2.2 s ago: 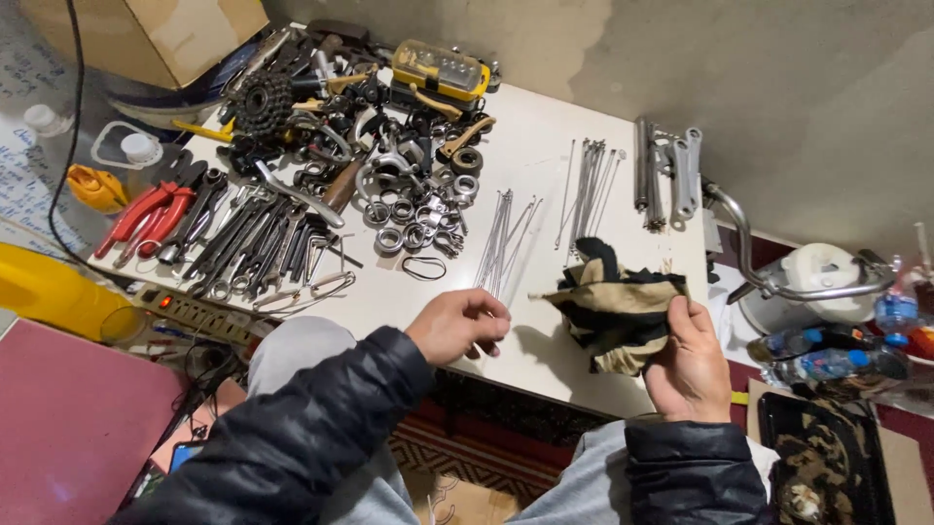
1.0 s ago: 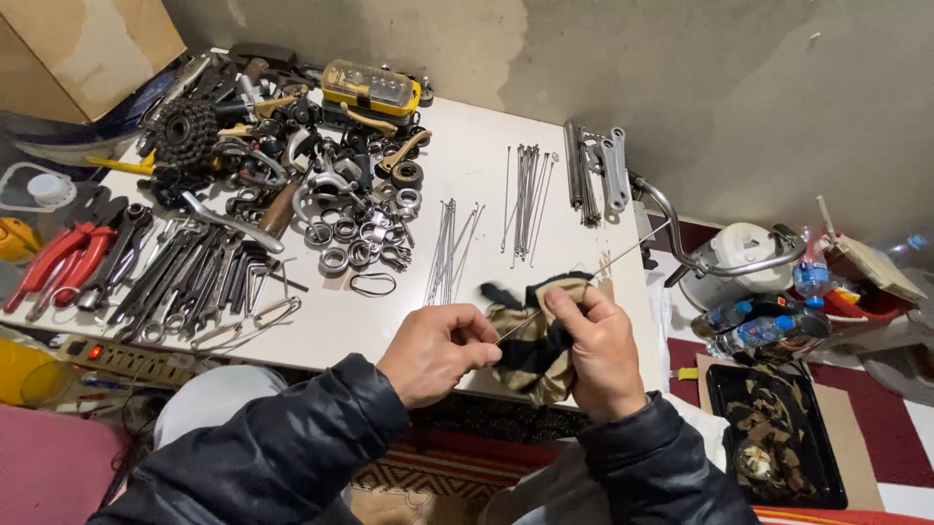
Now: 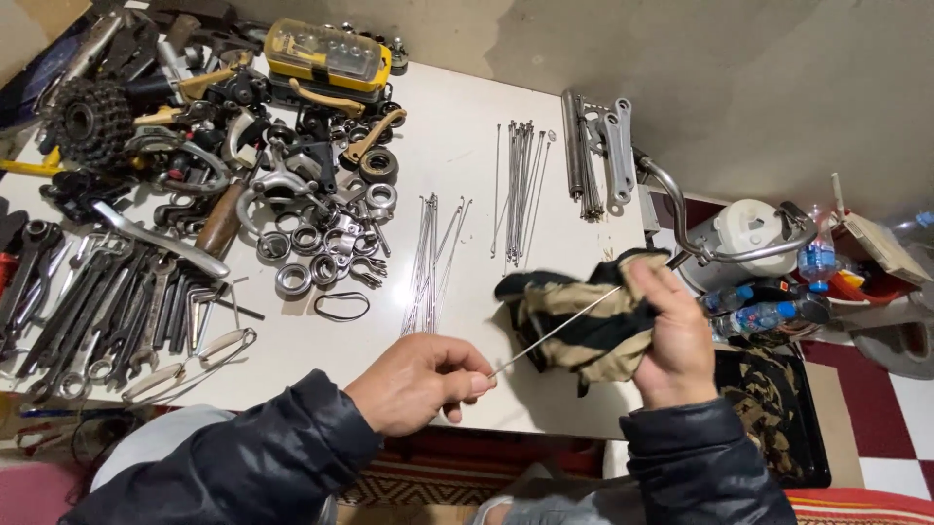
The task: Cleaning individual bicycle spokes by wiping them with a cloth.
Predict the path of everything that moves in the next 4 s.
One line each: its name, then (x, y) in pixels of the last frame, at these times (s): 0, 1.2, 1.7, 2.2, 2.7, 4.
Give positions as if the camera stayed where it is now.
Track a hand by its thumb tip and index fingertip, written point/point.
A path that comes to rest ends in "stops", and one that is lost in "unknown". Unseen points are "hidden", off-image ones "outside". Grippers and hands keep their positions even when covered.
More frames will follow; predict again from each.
black and tan striped cloth: (587, 321) (546, 313) (519, 353) (546, 315) (586, 303) (581, 323)
thin metal bicycle spoke: (572, 319) (637, 273) (596, 204) (591, 265) (591, 310) (580, 318)
left hand: (483, 387)/(488, 392) (539, 365)/(545, 363) (507, 323)/(518, 323) (512, 356)/(520, 357) (507, 376)/(509, 373) (504, 387)/(514, 394)
right hand: (639, 268)/(632, 262) (615, 311)/(595, 307) (536, 370)/(526, 359) (576, 322)/(566, 307) (658, 268)/(653, 259) (630, 291)/(615, 283)

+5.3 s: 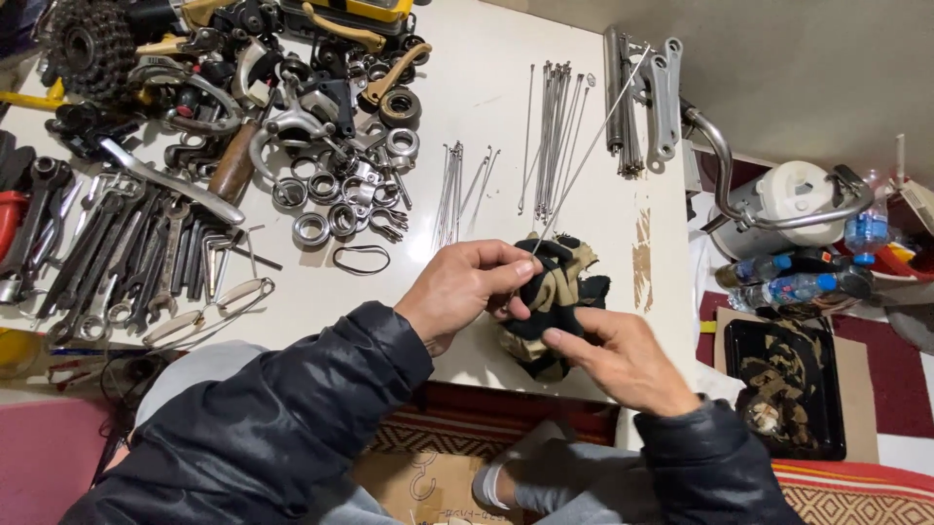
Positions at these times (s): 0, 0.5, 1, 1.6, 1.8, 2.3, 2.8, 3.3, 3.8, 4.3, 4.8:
black and tan striped cloth: (552, 306) (577, 279) (622, 283) (624, 284) (632, 286) (594, 308) (599, 305) (642, 290) (581, 321) (613, 303) (643, 291)
thin metal bicycle spoke: (582, 166) (623, 235) (637, 284) (638, 283) (636, 294) (619, 277) (611, 283) (637, 290) (632, 259) (623, 284) (638, 293)
left hand: (530, 264)/(534, 265) (548, 311)/(554, 307) (549, 349)/(552, 341) (546, 349)/(548, 342) (542, 353)/(549, 354) (544, 334)/(545, 330) (539, 327)/(548, 330) (539, 349)/(540, 346) (541, 324)/(541, 319) (538, 332)/(551, 341) (535, 348)/(544, 352)
right hand: (548, 338)/(562, 358) (613, 298)/(618, 289) (701, 241)/(700, 246) (709, 236)/(688, 223) (734, 244)/(713, 230) (635, 270)/(624, 275) (645, 263)/(631, 272) (733, 234)/(719, 244) (591, 277)/(599, 295) (660, 251)/(655, 272) (736, 235)/(722, 243)

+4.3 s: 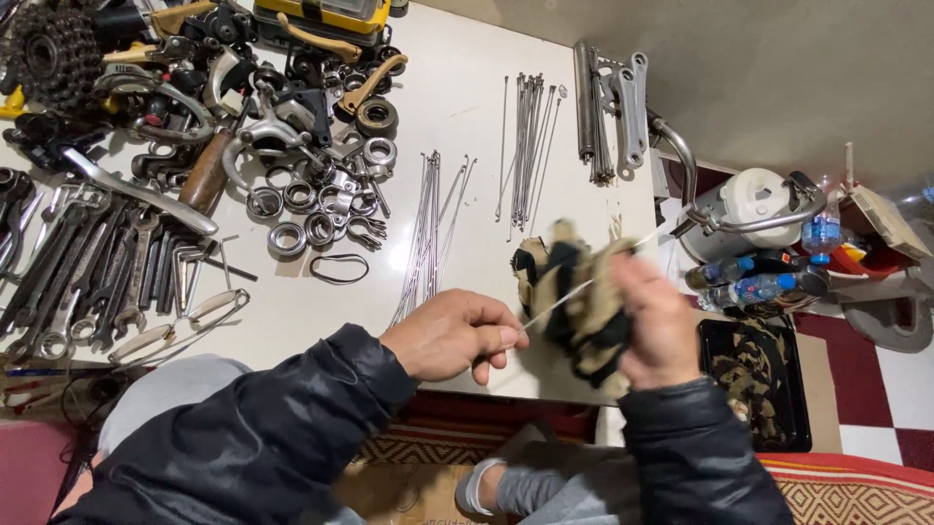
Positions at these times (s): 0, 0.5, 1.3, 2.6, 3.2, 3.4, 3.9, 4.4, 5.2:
black and tan striped cloth: (578, 303) (606, 291) (611, 294) (564, 319) (550, 324) (560, 319) (573, 305) (603, 288) (604, 288)
left hand: (507, 335)/(520, 344) (504, 351)/(513, 354) (510, 347)/(515, 350) (513, 343)/(514, 336) (507, 343)/(504, 337) (509, 346)/(503, 337) (504, 339)/(516, 348) (502, 353)/(517, 361) (502, 353)/(511, 355)
right hand: (619, 251)/(616, 271) (689, 233)/(677, 241) (695, 239)/(678, 243) (590, 263)/(592, 280) (565, 272)/(569, 293) (580, 257)/(594, 288) (613, 251)/(613, 272) (676, 224)/(678, 244) (678, 228)/(678, 245)

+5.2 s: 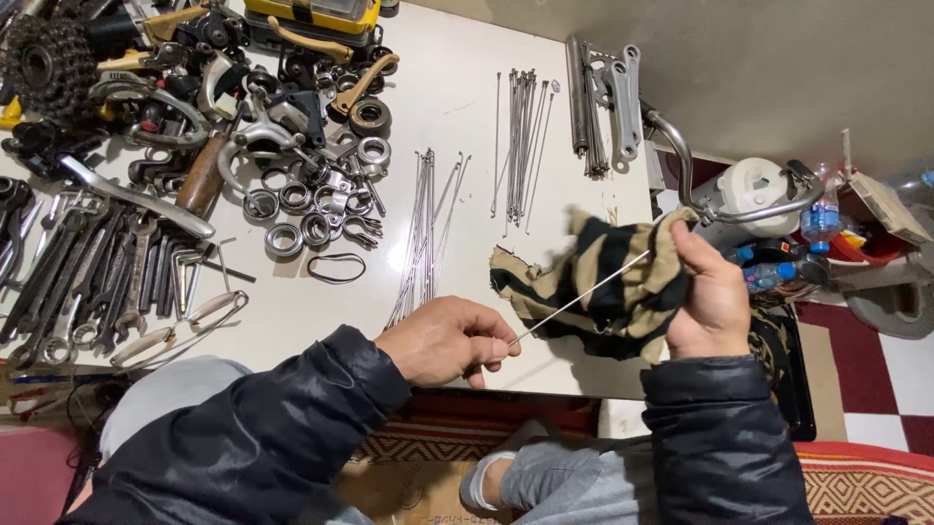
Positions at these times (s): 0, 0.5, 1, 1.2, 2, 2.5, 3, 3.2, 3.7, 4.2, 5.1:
black and tan striped cloth: (601, 284) (546, 329) (575, 300) (536, 322) (541, 326) (589, 299) (590, 296) (544, 317) (582, 290) stops
thin metal bicycle spoke: (588, 292) (572, 276) (569, 293) (562, 280) (567, 276) (568, 306) (568, 317) (550, 288) (569, 317) (566, 315) (565, 308)
left hand: (502, 351)/(511, 353) (501, 334)/(518, 343) (502, 352)/(503, 342) (501, 348)/(497, 338) (503, 337)/(511, 344) (504, 365)/(500, 354) (505, 382)/(507, 385) (501, 352)/(502, 352) (504, 377)/(508, 384) (508, 370)/(516, 370) (510, 362)/(517, 366)
right hand: (674, 224)/(674, 241) (548, 284)/(557, 295) (613, 238)/(619, 266) (547, 284)/(561, 305) (549, 288)/(559, 302) (653, 239)/(644, 244) (651, 235)/(642, 253) (568, 272)/(568, 283) (664, 243)/(652, 240) (681, 246)/(666, 236) (657, 246)/(641, 231)

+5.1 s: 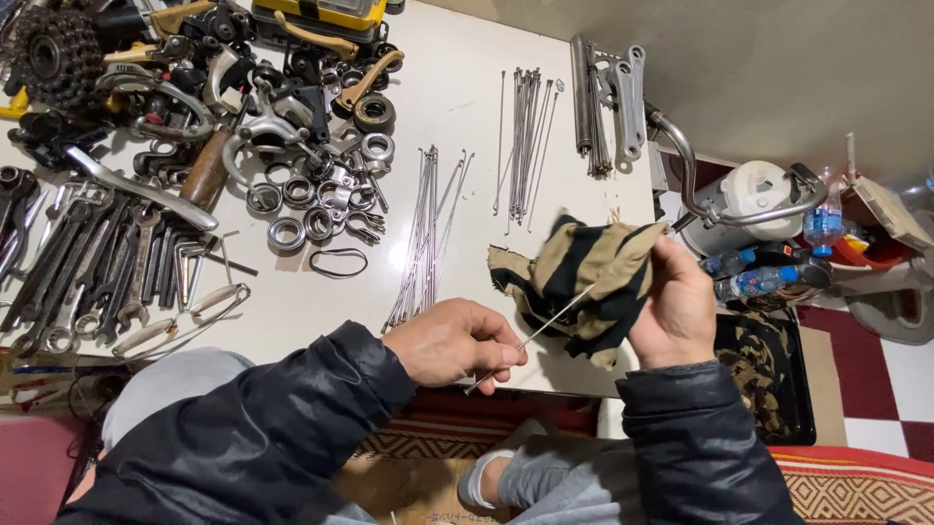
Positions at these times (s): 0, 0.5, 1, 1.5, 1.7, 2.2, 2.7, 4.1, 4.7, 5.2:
black and tan striped cloth: (581, 284) (538, 311) (573, 295) (537, 327) (525, 344) (557, 305) (537, 304) (575, 281) (575, 282) (584, 283)
thin metal bicycle spoke: (569, 306) (558, 275) (563, 301) (563, 331) (554, 360) (579, 265) (579, 264) (564, 318) (561, 319) (573, 325)
left hand: (514, 359)/(520, 363) (512, 344)/(510, 341) (508, 359)/(503, 351) (492, 267)/(503, 240) (504, 274)/(520, 247) (500, 286)/(505, 294) (512, 312)/(526, 313) (521, 366)/(519, 370) (519, 374)/(509, 365) (515, 388)/(517, 385)
right hand: (663, 246)/(647, 231) (581, 270)/(563, 270) (643, 250)/(622, 235) (562, 290)/(558, 312) (544, 318)/(545, 344) (609, 263)/(590, 253) (571, 272)/(555, 263) (651, 239)/(651, 229) (649, 239)/(650, 230) (666, 237)/(671, 231)

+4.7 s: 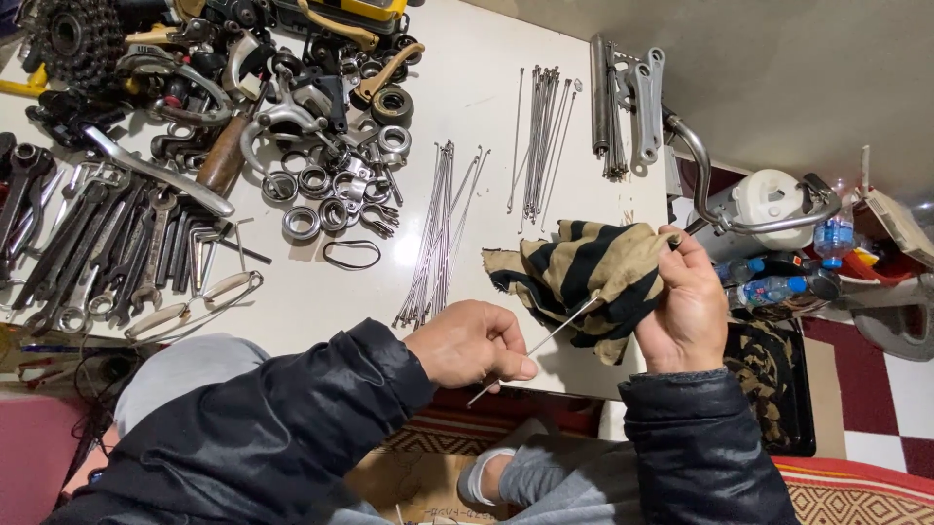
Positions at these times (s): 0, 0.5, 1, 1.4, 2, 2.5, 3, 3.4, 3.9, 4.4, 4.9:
black and tan striped cloth: (587, 280) (595, 281) (584, 284) (551, 299) (586, 285) (594, 279) (593, 279) (592, 279) (569, 291) (557, 297) (543, 301)
thin metal bicycle spoke: (572, 316) (584, 323) (572, 314) (560, 289) (571, 307) (585, 310) (584, 308) (588, 308) (574, 294) (581, 280) (582, 265)
left hand: (527, 370)/(518, 361) (524, 385)/(526, 382) (520, 378)/(510, 366) (529, 327)/(536, 335) (522, 363)/(510, 349) (532, 364)/(529, 366) (532, 357)/(526, 363) (518, 366)/(524, 365) (514, 358)/(506, 345) (515, 347)/(505, 335) (521, 323)/(525, 330)
right hand: (665, 240)/(666, 230) (682, 238)/(687, 232) (664, 243)/(670, 236) (593, 263)/(582, 269) (659, 236)/(650, 245) (687, 236)/(676, 237) (685, 240)/(677, 239) (691, 237)/(680, 244) (642, 239)/(633, 245) (606, 249)/(598, 256) (581, 265)/(575, 273)

